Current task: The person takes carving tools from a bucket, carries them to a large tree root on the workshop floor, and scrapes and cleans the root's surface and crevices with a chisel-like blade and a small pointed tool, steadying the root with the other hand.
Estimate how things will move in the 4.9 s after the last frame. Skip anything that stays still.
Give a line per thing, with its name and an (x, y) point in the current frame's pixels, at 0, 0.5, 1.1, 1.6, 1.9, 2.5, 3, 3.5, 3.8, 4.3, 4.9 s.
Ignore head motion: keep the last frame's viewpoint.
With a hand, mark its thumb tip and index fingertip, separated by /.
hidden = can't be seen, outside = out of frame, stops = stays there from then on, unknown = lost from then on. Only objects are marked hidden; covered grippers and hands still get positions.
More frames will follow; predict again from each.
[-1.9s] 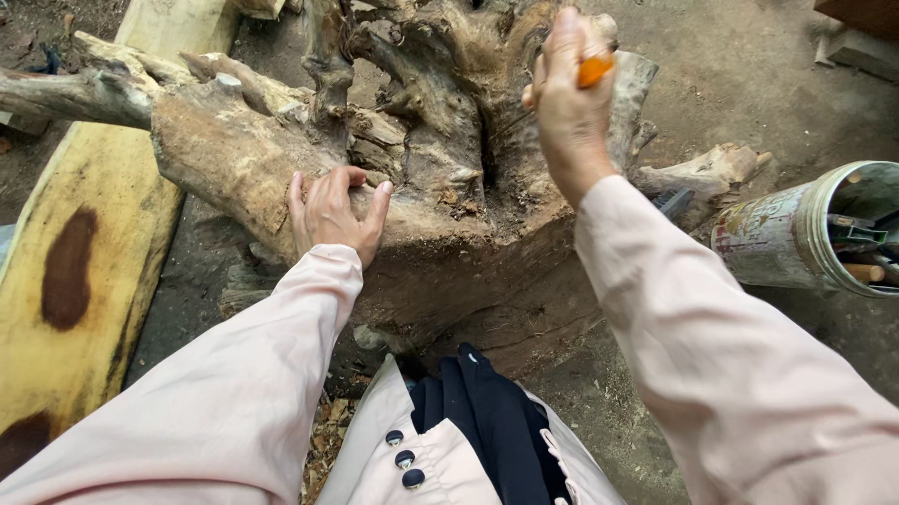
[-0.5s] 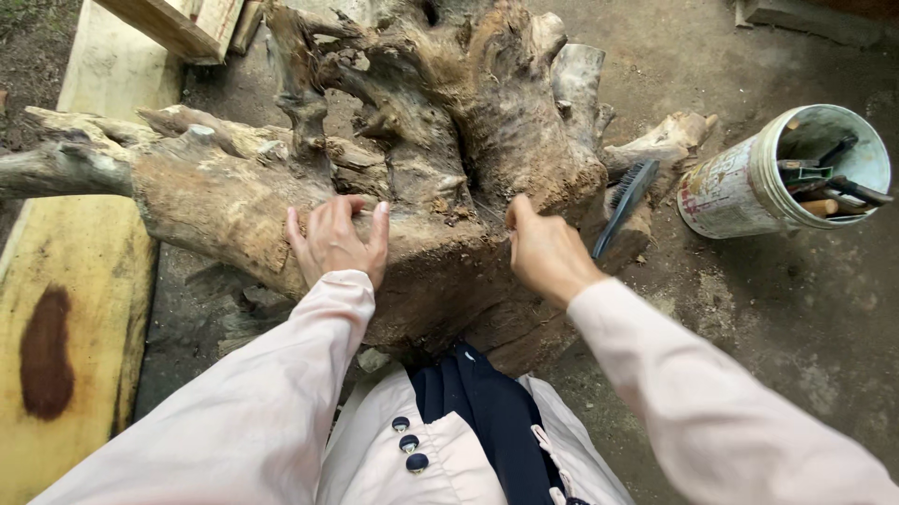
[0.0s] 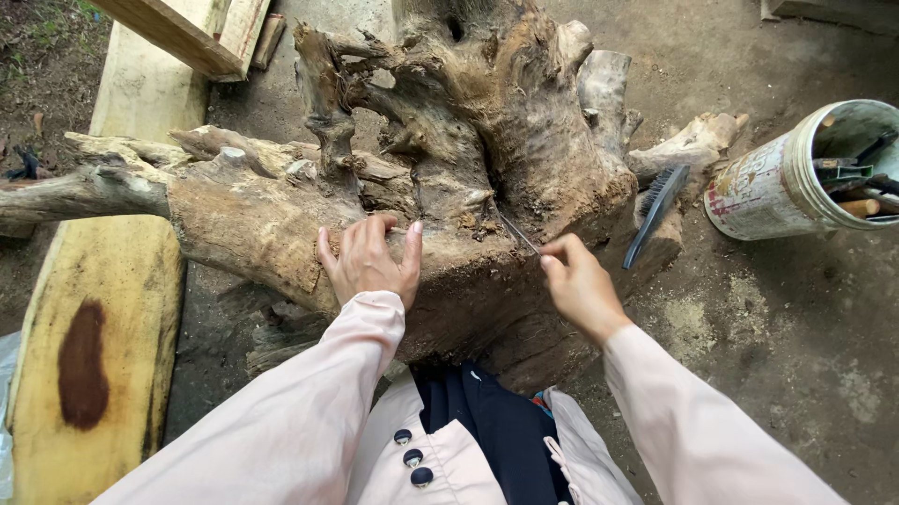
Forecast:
thin pointed metal tool with orange handle: (531, 245) (564, 245) (569, 227) (534, 255) (579, 243) (627, 248) (591, 227) (544, 213) (585, 229) (556, 228) (590, 183)
right hand: (545, 259)/(547, 254) (586, 266)/(590, 264) (588, 230)/(584, 231) (546, 272)/(551, 266) (610, 254)/(611, 251) (636, 235)/(632, 241) (607, 235)/(603, 235) (566, 215)/(563, 216) (606, 238)/(606, 242) (567, 231)/(566, 234) (618, 185)/(604, 186)

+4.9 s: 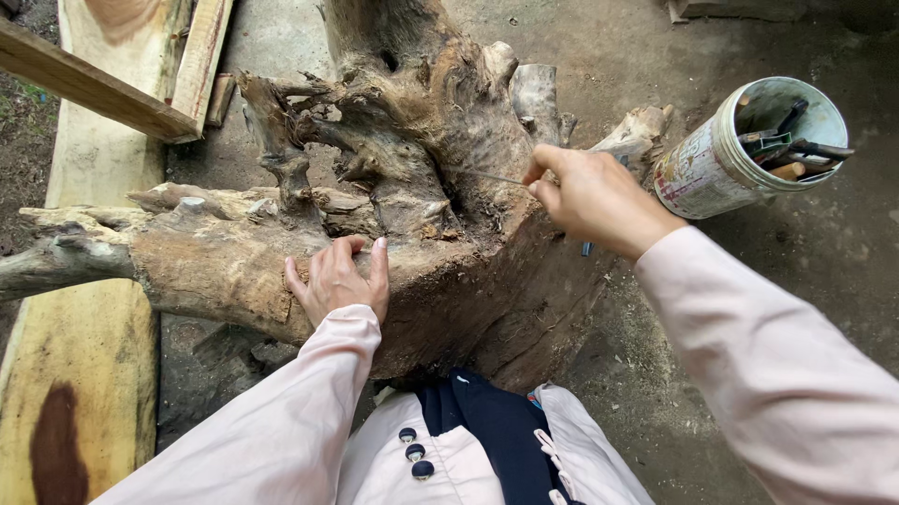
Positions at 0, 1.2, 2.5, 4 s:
thin pointed metal tool with orange handle: (517, 182) (510, 227) (517, 225) (542, 209)
left hand: (381, 243)/(361, 243) (383, 238)/(362, 240) (389, 239)/(367, 240) (400, 233)/(377, 233)
right hand: (541, 180)/(531, 183) (532, 230)/(527, 237) (529, 226)/(529, 225) (551, 209)/(549, 215)

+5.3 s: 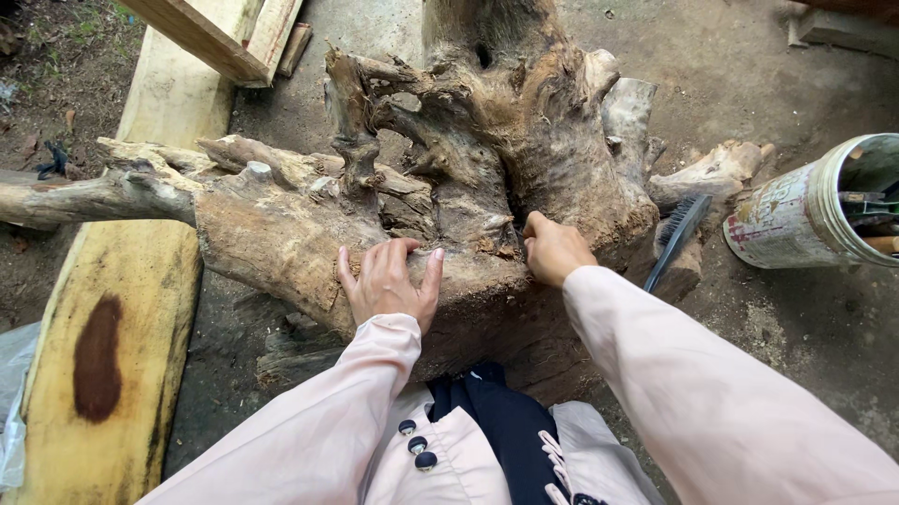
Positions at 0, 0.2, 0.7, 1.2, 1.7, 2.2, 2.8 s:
thin pointed metal tool with orange handle: (524, 236) (553, 241) (561, 234) (571, 250) (537, 232) (570, 224) (561, 231)
right hand: (529, 236)/(528, 235) (572, 246)/(569, 247) (588, 240)/(579, 245) (593, 257)/(591, 258) (545, 234)/(543, 230) (591, 225)/(585, 226) (574, 232)/(568, 236)

